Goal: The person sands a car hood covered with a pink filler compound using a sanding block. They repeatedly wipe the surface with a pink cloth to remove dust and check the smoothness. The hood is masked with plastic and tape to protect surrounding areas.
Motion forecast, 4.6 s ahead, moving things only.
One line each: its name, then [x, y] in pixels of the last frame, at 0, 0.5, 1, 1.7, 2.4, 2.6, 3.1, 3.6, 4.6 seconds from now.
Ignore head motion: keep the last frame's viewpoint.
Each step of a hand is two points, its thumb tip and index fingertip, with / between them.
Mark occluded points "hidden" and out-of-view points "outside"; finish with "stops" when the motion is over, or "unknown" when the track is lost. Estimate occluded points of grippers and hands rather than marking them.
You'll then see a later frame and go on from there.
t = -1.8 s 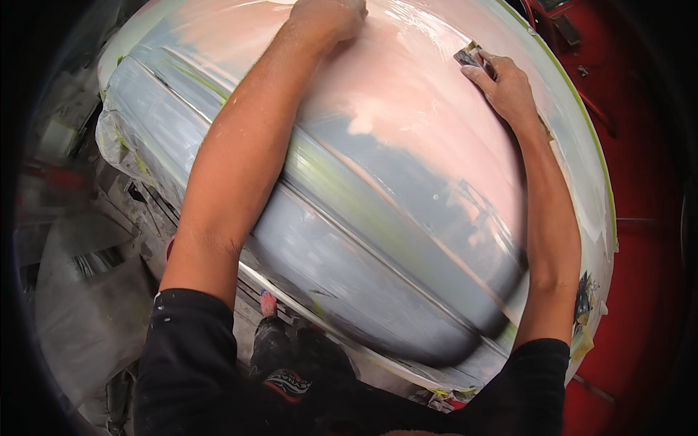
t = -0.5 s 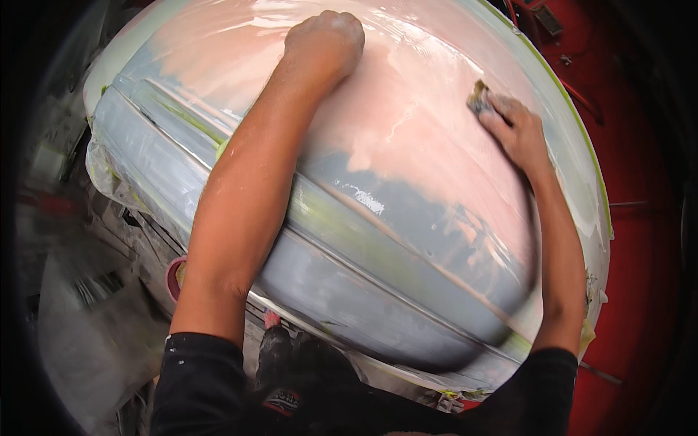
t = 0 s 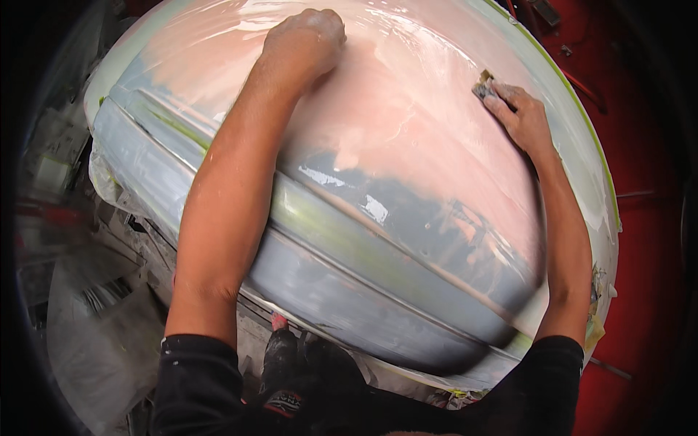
long sanding block with sandpaper: [492, 94] [476, 83] [536, 216] [541, 249] [536, 237] [528, 224] [495, 111] [480, 88] [451, 52]
left hand: [328, 33]/[321, 31] [339, 32]/[325, 27] [332, 29]/[315, 27] [324, 26]/[302, 30] [326, 27]/[308, 30] [325, 26]/[306, 28] [332, 27]/[314, 27] [345, 34]/[335, 32] [352, 39]/[359, 36]
right hand: [489, 102]/[494, 87] [472, 90]/[479, 76] [539, 232]/[549, 212] [563, 160]/[576, 154] [528, 261]/[551, 220] [533, 250]/[540, 223] [498, 128]/[497, 102] [483, 103]/[481, 81] [449, 59]/[452, 43]

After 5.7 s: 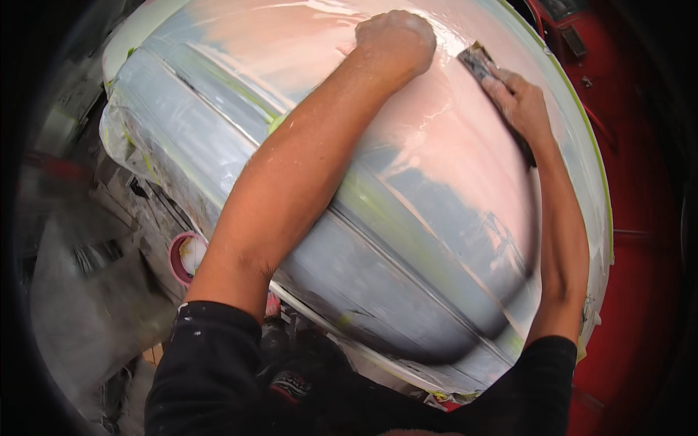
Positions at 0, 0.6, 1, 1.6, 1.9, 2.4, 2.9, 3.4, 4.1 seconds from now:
long sanding block with sandpaper: [485, 72] [500, 154] [500, 124] [514, 199] [526, 135] [528, 176] [522, 151] [528, 170] [520, 198]
left hand: [408, 46]/[407, 44] [390, 35]/[385, 31] [396, 35]/[382, 32] [400, 28]/[380, 29] [410, 33]/[383, 32] [389, 36]/[366, 32] [391, 33]/[370, 31] [404, 30]/[380, 25] [396, 26]/[375, 24]
right hand: [489, 86]/[491, 71] [511, 181]/[514, 153] [511, 153]/[514, 131] [530, 220]/[534, 194] [535, 158]/[539, 136] [540, 207]/[547, 181] [535, 183]/[541, 158] [546, 203]/[552, 181] [541, 236]/[546, 213]

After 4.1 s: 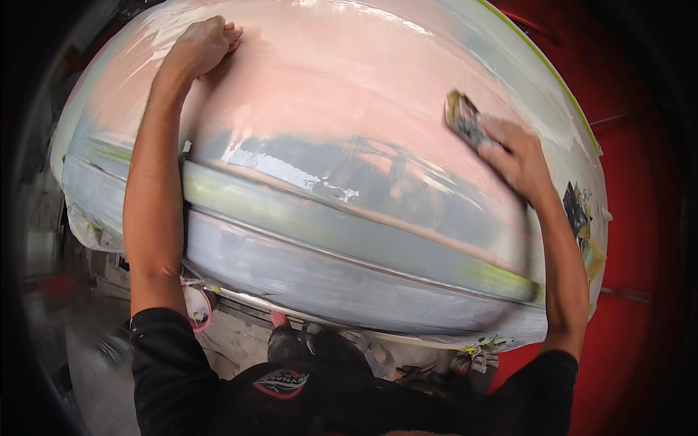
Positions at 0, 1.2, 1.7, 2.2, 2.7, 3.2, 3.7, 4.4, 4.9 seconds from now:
long sanding block with sandpaper: [468, 124] [399, 40] [367, 21] [357, 8] [358, 10] [354, 6] [364, 14] [561, 152] [571, 154]
pink cloth: [232, 28] hidden hidden hidden hidden hidden hidden [270, 11] [521, 118]
left hand: [237, 25]/[225, 32] [253, 26]/[239, 34] [254, 30]/[254, 27] [263, 29]/[254, 31] [263, 29]/[256, 33] [264, 25]/[256, 24] [259, 21]/[247, 24] [279, 12]/[256, 17] [512, 123]/[504, 111]
right hand: [484, 149]/[482, 122] [411, 54]/[411, 34] [374, 30]/[378, 13] [361, 17]/[369, 3] [362, 18]/[371, 7] [356, 16]/[366, 4] [371, 22]/[380, 9] [549, 154]/[566, 139] [561, 153]/[578, 144]

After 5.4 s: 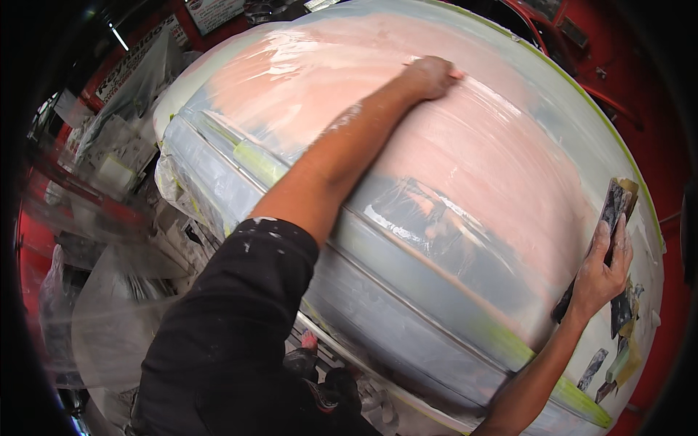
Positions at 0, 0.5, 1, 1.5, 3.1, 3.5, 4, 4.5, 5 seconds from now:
long sanding block with sandpaper: [611, 229] [612, 231] [613, 224] [613, 226] [623, 232] [640, 260] [641, 259] [636, 243] [635, 254]
pink cloth: [454, 74] [382, 50] [381, 60] [380, 75] [288, 86] stops
left hand: [462, 78]/[447, 75] [380, 48]/[371, 51] [549, 186]/[537, 168] [383, 85]/[383, 77] [403, 101]/[394, 74] [559, 235]/[561, 191] [582, 273]/[588, 242] [508, 139]/[496, 106] [583, 258]/[586, 222]
right hand: [605, 226]/[620, 216] [605, 231]/[621, 219] [604, 229]/[620, 218] [607, 228]/[621, 217] [614, 224]/[632, 221] [637, 245]/[651, 246] [637, 249]/[650, 248] [629, 239]/[645, 238] [631, 242]/[643, 240]

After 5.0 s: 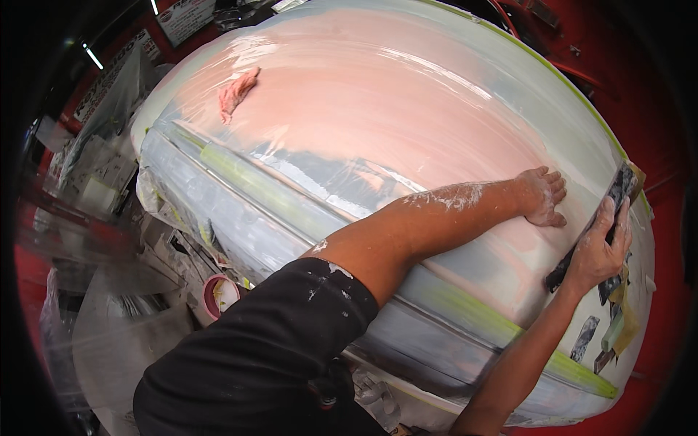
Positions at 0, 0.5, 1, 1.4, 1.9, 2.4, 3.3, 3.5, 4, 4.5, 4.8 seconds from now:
long sanding block with sandpaper: [613, 209] [610, 206] [605, 199] [603, 200] [581, 203] [537, 185] [516, 168] [440, 109] [498, 165] [396, 99] [406, 105]
pink cloth: [238, 93] [238, 93] [238, 93] [238, 93] [238, 93] [326, 79] [321, 50] [299, 49] [268, 46] [254, 98] [277, 90]
left hand: [558, 219]/[557, 183] [379, 96]/[370, 71] [434, 121]/[415, 87] [503, 158]/[495, 125] [302, 90]/[297, 76] [353, 91]/[334, 81] [341, 44]/[319, 47] [331, 34]/[330, 42] [290, 36]/[285, 41] [252, 38]/[262, 42] [277, 27]/[284, 33]
right hand: [606, 198]/[620, 195] [606, 198]/[620, 194] [597, 194]/[613, 187] [600, 197]/[614, 189] [576, 198]/[585, 177] [536, 197]/[545, 168] [514, 188]/[509, 164] [440, 127]/[432, 107] [503, 187]/[494, 162] [409, 115]/[397, 95] [411, 122]/[399, 103]

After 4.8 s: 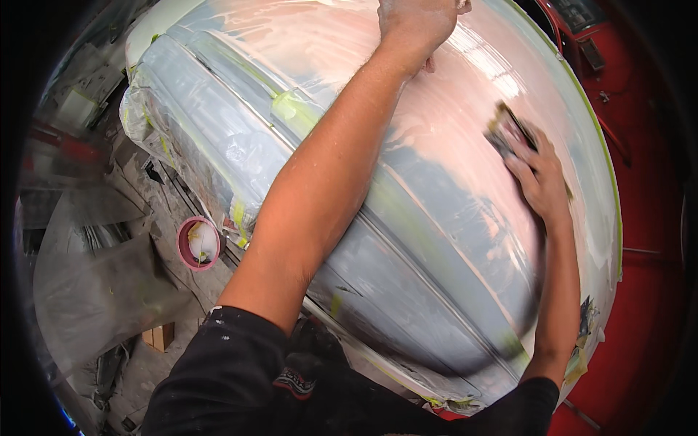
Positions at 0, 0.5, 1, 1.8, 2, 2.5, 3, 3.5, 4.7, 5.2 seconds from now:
long sanding block with sandpaper: [513, 140] [541, 197] [539, 186] [486, 96] [487, 114] [490, 107] [499, 87] [544, 162] [566, 190] [561, 189]
pink cloth: [430, 63] [433, 67] [421, 65] [437, 73] [416, 70] [411, 68] [476, 18] [508, 35] [504, 47] [508, 58]
left hand: outside outside/[455, 3] outside/[452, 2] [469, 2]/[464, 5] [450, 0]/[445, 7] [453, 0]/[446, 7] [471, 14]/[461, 15] [490, 27]/[482, 29] [471, 20]/[463, 24] [478, 28]/[471, 35]
right hand: [511, 158]/[506, 132] [537, 209]/[535, 184] [531, 200]/[528, 173] [485, 116]/[474, 90] [491, 140]/[482, 114] [498, 133]/[491, 109] [491, 98]/[495, 78] [541, 179]/[546, 157] [563, 207]/[570, 194] [559, 209]/[566, 191]

